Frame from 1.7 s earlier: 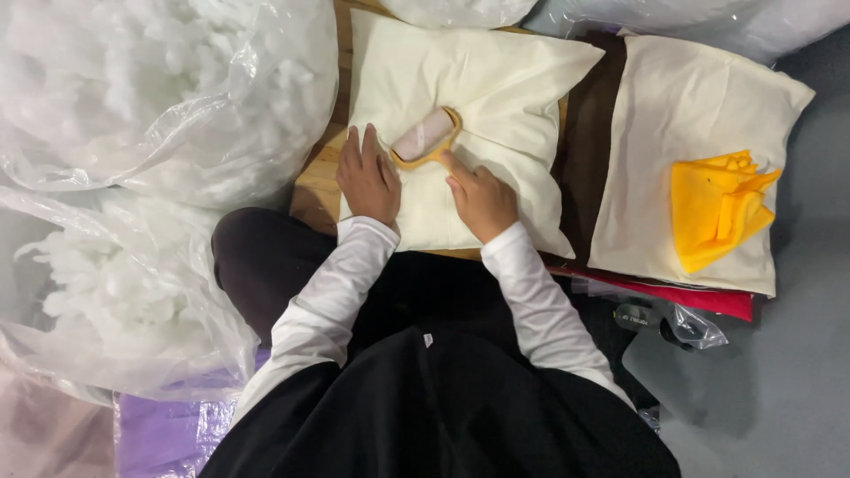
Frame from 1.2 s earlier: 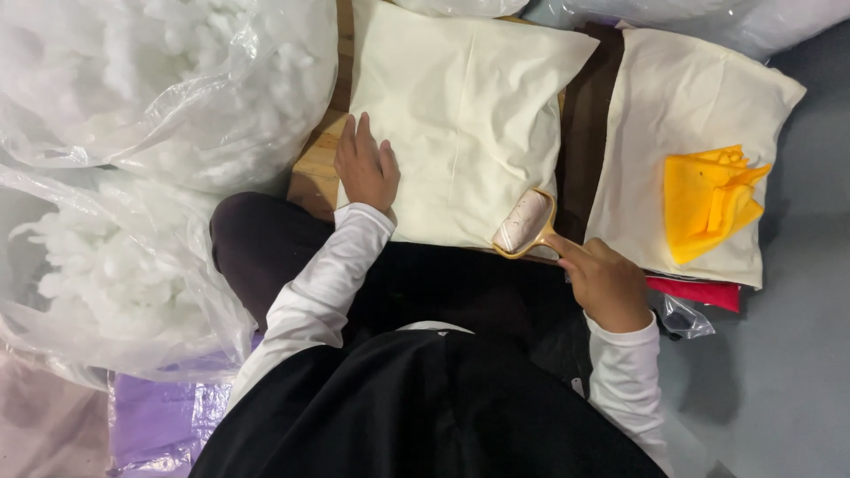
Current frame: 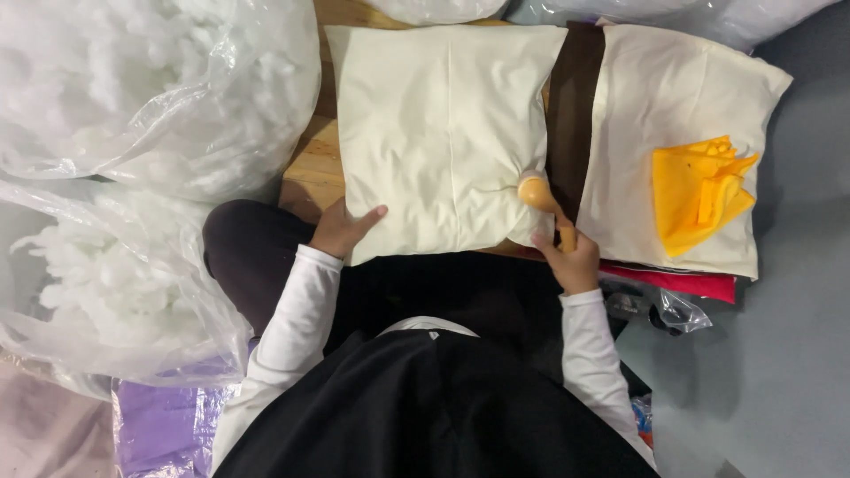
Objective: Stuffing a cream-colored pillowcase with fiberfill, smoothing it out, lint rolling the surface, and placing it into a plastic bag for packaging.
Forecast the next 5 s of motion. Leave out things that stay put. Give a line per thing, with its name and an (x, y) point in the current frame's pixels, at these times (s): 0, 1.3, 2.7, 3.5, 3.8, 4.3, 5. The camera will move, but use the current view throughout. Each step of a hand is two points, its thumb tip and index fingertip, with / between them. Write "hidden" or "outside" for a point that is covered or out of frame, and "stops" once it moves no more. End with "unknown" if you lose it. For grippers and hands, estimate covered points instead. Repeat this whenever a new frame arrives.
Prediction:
stuffed cream pillow: (445, 139) (437, 130) (426, 129) (429, 134) (446, 136) (444, 143) (440, 141)
yellow-handled lint roller: (547, 206) (533, 110) (395, 102) (509, 238) (513, 123) (534, 122) (497, 135)
left hand: (393, 212)/(369, 202) (448, 201)/(424, 136) (381, 147)/(354, 116) (447, 189)/(438, 146) (465, 212)/(453, 156) (467, 214)/(449, 154) (447, 234)/(414, 166)
right hand: (529, 234)/(550, 232) (536, 159)/(562, 120) (408, 137)/(398, 111) (524, 267)/(517, 237) (517, 154)/(522, 128) (537, 159)/(540, 128) (501, 165)/(504, 138)

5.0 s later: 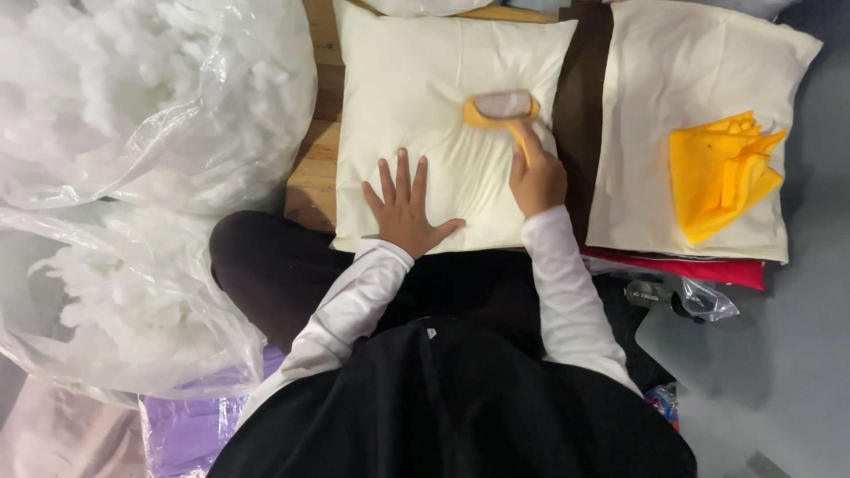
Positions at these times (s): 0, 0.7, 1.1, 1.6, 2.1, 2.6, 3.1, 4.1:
yellow-handled lint roller: (509, 119) (490, 200) (440, 53) (451, 193) (370, 50) (527, 237) (530, 53) (686, 130)
left hand: (462, 226)/(424, 158) (457, 227)/(414, 152) (460, 223)/(409, 151) (401, 187)/(390, 153) (408, 185)/(378, 152) (430, 175)/(402, 141) (482, 195)/(467, 148) (484, 207)/(469, 154)
right hand: (514, 151)/(516, 123) (498, 238)/(495, 206) (446, 85)/(441, 53) (462, 229)/(455, 201) (386, 85)/(377, 51) (545, 270)/(537, 239) (527, 83)/(535, 52) (669, 164)/(693, 137)

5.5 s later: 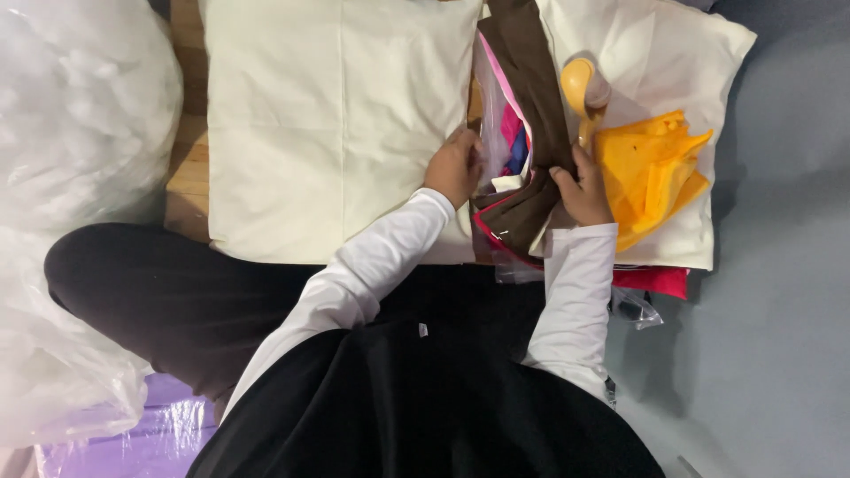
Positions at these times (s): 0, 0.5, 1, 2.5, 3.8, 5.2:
stuffed cream pillow: (339, 126) (339, 126) (339, 126) (339, 126) (336, 158) (650, 271)
yellow-handled lint roller: (584, 104) (593, 106) (573, 111) (566, 139) stops
clear plastic packaging bag: (489, 119) (493, 118) (481, 116) (323, 174) (153, 198) (322, 144)
stack of fabric pillowcases: (618, 130) (622, 134) (610, 137) (618, 155) stops
left hand: (479, 167)/(478, 150) (503, 154)/(497, 153) (497, 154)/(493, 164) (272, 238)/(217, 220) (33, 265)/(66, 256) (397, 170)/(415, 121)
right hand: (557, 169)/(552, 154) (553, 172)/(559, 157) (523, 164)/(553, 145) (434, 243)/(479, 227) (334, 224)/(371, 162) (737, 353)/(805, 323)

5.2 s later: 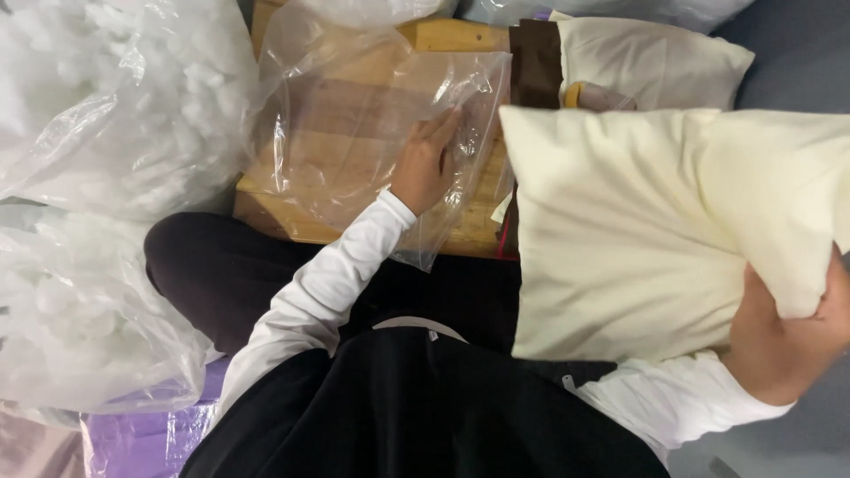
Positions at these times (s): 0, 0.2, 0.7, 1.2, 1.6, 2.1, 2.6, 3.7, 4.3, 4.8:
stuffed cream pillow: (671, 226) (623, 241) (477, 225) (468, 236) (459, 230) (463, 216) (433, 212) (409, 192) (387, 149) (412, 172)
clear plastic packaging bag: (379, 133) (378, 134) (358, 135) (367, 137) (390, 143) (385, 162) (432, 126) (368, 133) (368, 128) (391, 133)
left hand: (441, 154)/(460, 109) (448, 167)/(468, 113) (441, 177)/(453, 134) (468, 207)/(503, 173) (466, 243)/(499, 223) (493, 282)/(509, 278) (375, 225)/(364, 192) (420, 235)/(441, 201) (465, 220)/(477, 201) (391, 225)/(412, 197)
right hand: (758, 268)/(810, 229) (676, 256)/(702, 208) (486, 189)/(501, 172) (485, 192)/(476, 182) (494, 209)/(496, 171) (421, 214)/(420, 181) (422, 186)/(454, 144) (381, 190)/(411, 138) (370, 142)/(399, 97) (427, 133)/(437, 100)

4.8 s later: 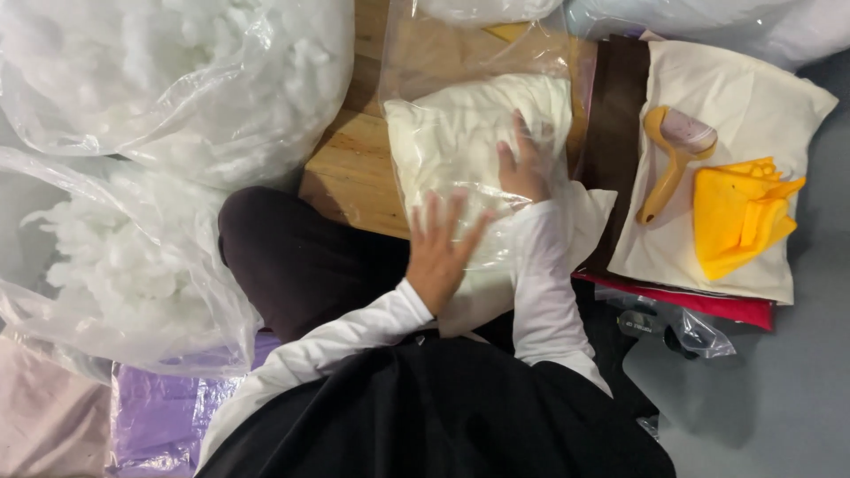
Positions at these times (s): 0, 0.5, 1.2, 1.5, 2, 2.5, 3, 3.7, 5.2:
stuffed cream pillow: (485, 186) (463, 164) (458, 150) (467, 155) (456, 124) (479, 124) (494, 144) (494, 179) (502, 146)
clear plastic packaging bag: (478, 146) (452, 150) (449, 147) (461, 149) (461, 127) (483, 128) (493, 147) (495, 177) (501, 160)
left hand: (457, 237)/(490, 214) (426, 270)/(441, 234) (521, 317)/(528, 263) (544, 268)/(551, 241) (459, 194)/(456, 141) (547, 183)/(517, 145) (529, 284)/(543, 277) (561, 271)/(577, 262) (495, 199)/(487, 149)
right hand: (500, 145)/(517, 114) (412, 160)/(445, 105) (455, 177)/(473, 133) (483, 185)/(493, 138) (532, 237)/(545, 208) (535, 272)/(531, 251) (543, 268)/(532, 260) (490, 144)/(555, 113) (471, 326)/(466, 293)

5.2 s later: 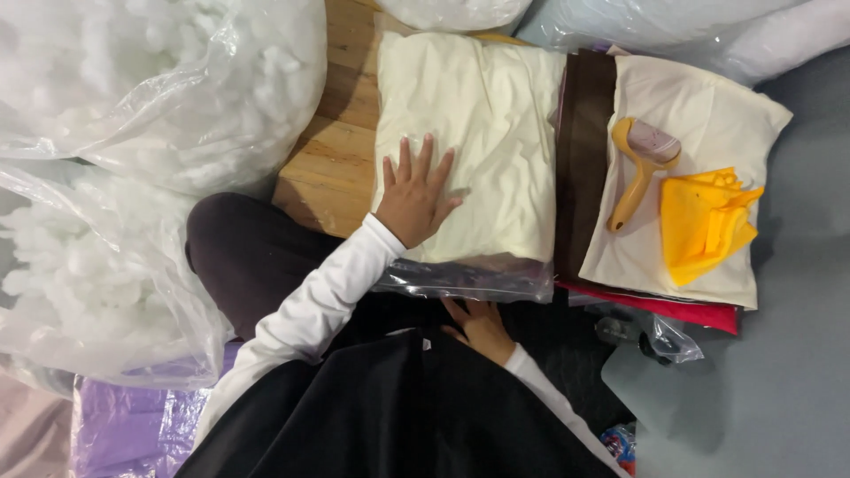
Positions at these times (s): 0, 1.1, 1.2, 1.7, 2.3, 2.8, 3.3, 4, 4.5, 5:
stuffed cream pillow: (465, 149) (460, 151) (460, 153) (460, 161) (493, 171) (469, 180) (450, 162) (447, 151) (458, 161) (436, 154)
clear plastic packaging bag: (465, 162) (459, 160) (459, 162) (460, 168) (489, 185) (468, 190) (453, 169) (450, 159) (457, 171) (435, 165)
yellow cloth: (707, 222) (707, 222) (707, 222) (707, 222) (707, 222) (707, 222) (707, 222) (707, 222) (705, 227) (454, 180)
left hand: (460, 200)/(451, 151) (472, 116)/(465, 76) (471, 117)/(465, 77) (447, 164)/(438, 123) (427, 213)/(414, 178) (385, 163)/(373, 128) (452, 118)/(450, 75) (451, 104)/(444, 64) (472, 209)/(469, 166) (410, 203)/(379, 160)
right hand: (442, 329)/(436, 296) (474, 129)/(487, 96) (474, 129)/(486, 97) (506, 205)/(531, 171) (395, 275)/(399, 207) (473, 184)/(508, 151) (447, 156)/(475, 116) (449, 137)/(469, 101) (652, 236)/(707, 231) (447, 232)/(458, 191)

